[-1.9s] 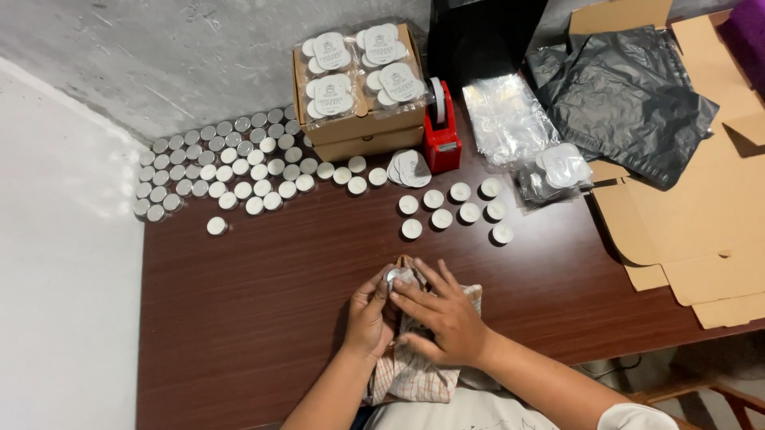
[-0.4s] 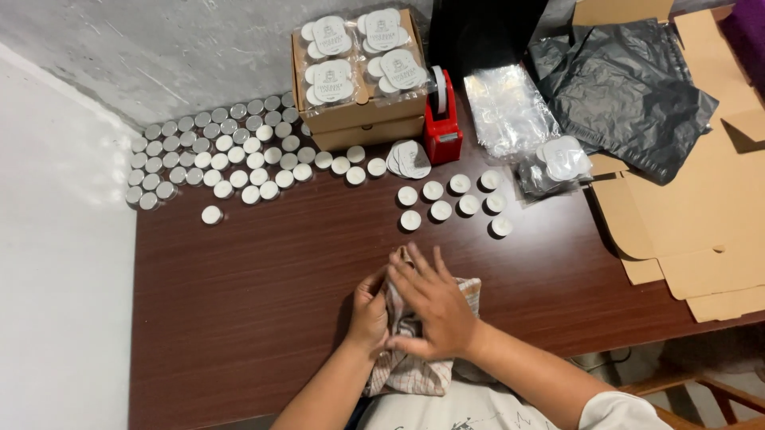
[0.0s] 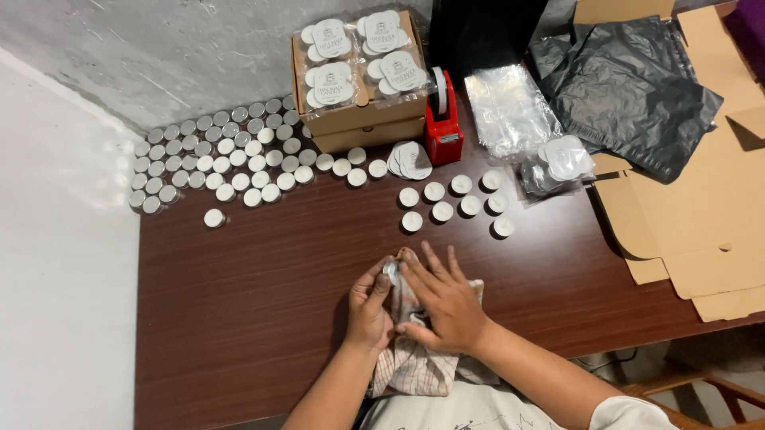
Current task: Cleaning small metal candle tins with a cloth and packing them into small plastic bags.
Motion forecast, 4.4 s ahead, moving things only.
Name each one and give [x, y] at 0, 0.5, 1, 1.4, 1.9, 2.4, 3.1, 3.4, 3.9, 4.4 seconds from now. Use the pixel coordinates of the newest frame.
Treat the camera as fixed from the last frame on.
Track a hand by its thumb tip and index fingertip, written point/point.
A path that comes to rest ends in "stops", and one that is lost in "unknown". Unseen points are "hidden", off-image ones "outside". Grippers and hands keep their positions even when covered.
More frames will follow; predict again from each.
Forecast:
checkered cloth: [414, 362] [420, 339] [417, 346] [417, 346] [414, 349] [416, 350] [415, 348] [418, 349] [421, 348] [418, 340]
small metal candle tin: [392, 271] [388, 269] [403, 280] [404, 283] [397, 277] [400, 280] [400, 285] [406, 290] [413, 292] [402, 286]
left hand: [389, 271]/[393, 254] [374, 268]/[386, 248] [409, 281]/[406, 264] [416, 290]/[409, 271] [401, 285]/[391, 260] [406, 291]/[389, 264] [408, 285]/[386, 267] [414, 289]/[393, 265] [417, 293]/[405, 265] [402, 285]/[409, 279]
right hand: [394, 330]/[399, 264] [451, 278]/[438, 269] [428, 279]/[414, 264] [424, 281]/[415, 270] [427, 291]/[414, 276] [425, 292]/[409, 273] [416, 297]/[406, 273] [413, 301]/[405, 276] [409, 304]/[407, 273] [440, 279]/[429, 259]

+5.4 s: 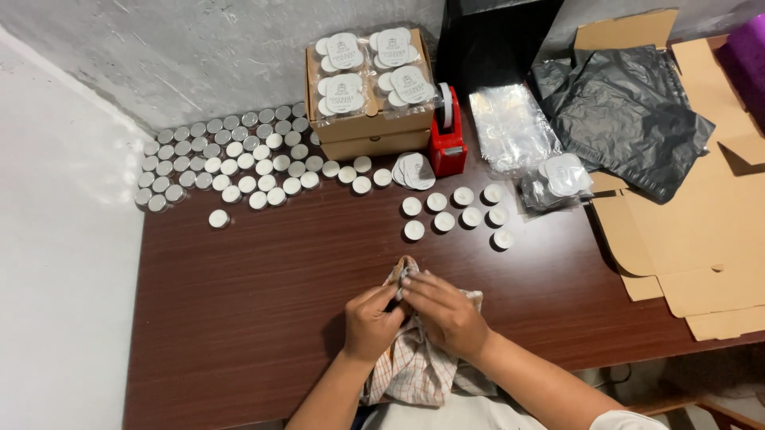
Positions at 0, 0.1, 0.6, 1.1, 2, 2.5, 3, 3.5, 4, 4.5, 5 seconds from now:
left hand: [395, 298]/[407, 286] [395, 295]/[405, 295] [395, 294]/[405, 297] [398, 294]/[406, 299] [406, 291]/[402, 270] [391, 286]/[402, 271] [408, 291]/[404, 268] [404, 289]/[404, 268] stops
right hand: [417, 305]/[402, 293] [415, 326]/[394, 313] [409, 330]/[392, 318] [409, 326]/[391, 312] [422, 297]/[406, 273] [418, 293]/[408, 280] [421, 289]/[417, 268] [418, 297]/[410, 291] [406, 306]/[399, 306] [416, 288]/[409, 286] [422, 279]/[412, 280]

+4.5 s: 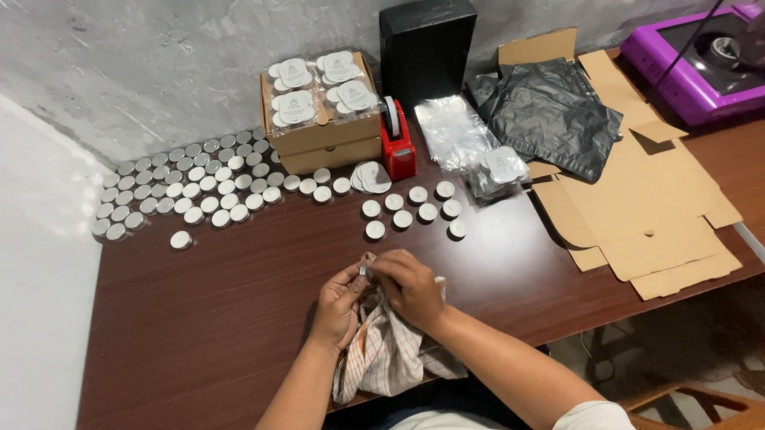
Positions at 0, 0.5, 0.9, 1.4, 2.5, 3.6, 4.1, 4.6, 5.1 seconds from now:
checkered cloth: [385, 343] [384, 335] [377, 333] [389, 325] [386, 326] [385, 331] [387, 335] [386, 331] [384, 329]
small metal candle tin: [365, 272] [367, 276] [365, 274] [376, 276] [428, 226] stops
small metal candle tin: [322, 193] [322, 193] [322, 193] [322, 193] [322, 193] [365, 267] [379, 279] [371, 274] [370, 273]
left hand: [364, 274]/[366, 259] [365, 274]/[367, 261] [357, 273]/[363, 260] [373, 273]/[379, 265] [370, 274]/[376, 269] [356, 260]/[365, 251] [372, 276]/[375, 265] [363, 271]/[369, 258] [363, 272]/[369, 256]
right hand: [375, 270]/[368, 268] [379, 260]/[370, 261] [366, 284]/[356, 281] [378, 277]/[371, 237] [380, 284]/[373, 260] [392, 264]/[380, 246] [391, 264]/[379, 252] [373, 282]/[366, 263] [376, 271]/[365, 260]

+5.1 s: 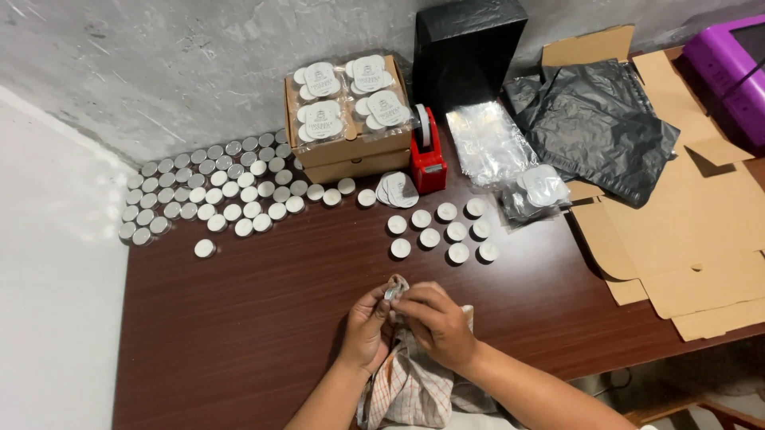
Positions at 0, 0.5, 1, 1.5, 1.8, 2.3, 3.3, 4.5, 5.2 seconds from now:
small metal candle tin: [393, 294] [398, 302] [394, 300] [391, 295] [395, 294] [399, 304] [399, 304] [402, 308] [400, 297]
left hand: [388, 302]/[394, 282] [405, 314]/[403, 290] [401, 314]/[394, 280] [387, 302]/[392, 283] [388, 301]/[395, 285] [401, 312]/[403, 292] [397, 307]/[403, 291] [396, 308]/[408, 297] [392, 302]/[399, 284]
right hand: [404, 310]/[393, 300] [411, 311]/[398, 310] [409, 313]/[396, 310] [398, 320]/[389, 309] [399, 316]/[391, 307] [413, 307]/[405, 295] [414, 305]/[406, 293] [416, 301]/[411, 290] [410, 309]/[404, 300]

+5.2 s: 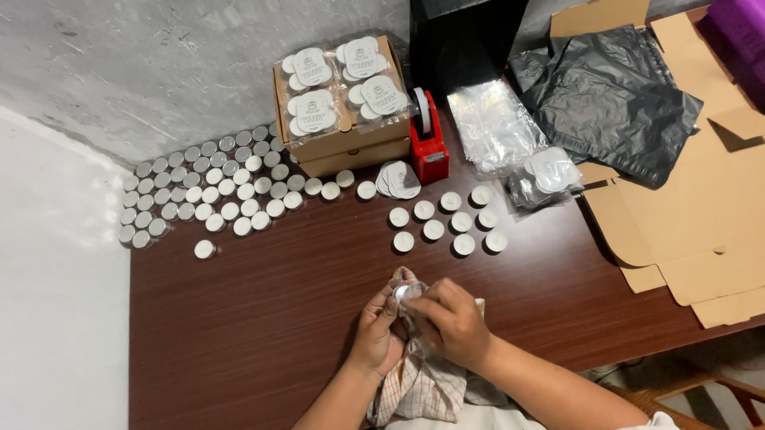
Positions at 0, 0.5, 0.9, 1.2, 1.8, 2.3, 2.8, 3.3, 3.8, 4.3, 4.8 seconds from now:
small metal candle tin: [404, 294] [400, 295] [400, 289] [392, 291] [392, 296] [396, 296] [397, 298] [386, 292] [392, 296] [380, 290] [399, 298]
left hand: [396, 300]/[402, 281] [391, 299]/[398, 276] [390, 295]/[395, 271] [391, 293]/[393, 275] [389, 297]/[393, 282] [397, 302]/[395, 288] [401, 305]/[402, 289] [383, 298]/[389, 288] [400, 301]/[401, 290] [381, 295]/[386, 288] [407, 307]/[401, 283]
right hand: [413, 310]/[406, 300] [407, 319]/[402, 314] [449, 289]/[431, 274] [423, 316]/[404, 288] [404, 338]/[401, 289] [421, 309]/[406, 284] [423, 308]/[405, 292] [395, 347]/[385, 311] [391, 341]/[393, 283] [406, 330]/[391, 311] [433, 304]/[418, 291]

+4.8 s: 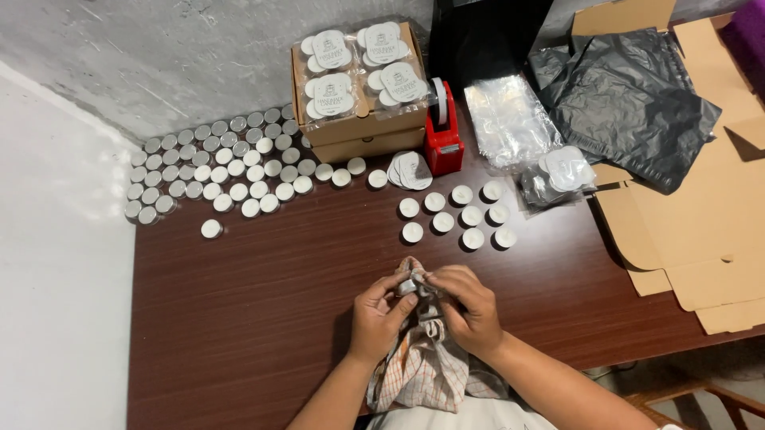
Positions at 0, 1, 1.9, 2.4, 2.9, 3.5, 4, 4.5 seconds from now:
small metal candle tin: [408, 287] [402, 293] [414, 298] [420, 290] [414, 288] [431, 297] [447, 248] [447, 246]
left hand: [416, 297]/[410, 273] [407, 300]/[404, 284] [418, 305]/[390, 276] [418, 303]/[420, 304] [414, 297]/[418, 298] [422, 305]/[424, 304] [429, 327]/[433, 299] [419, 312]/[419, 295]
right hand: [442, 294]/[430, 280] [429, 302]/[408, 289] [434, 302]/[416, 282] [449, 277]/[440, 257] [427, 300]/[428, 286] [430, 315]/[418, 280] [448, 256]/[450, 249] [428, 310]/[420, 294]

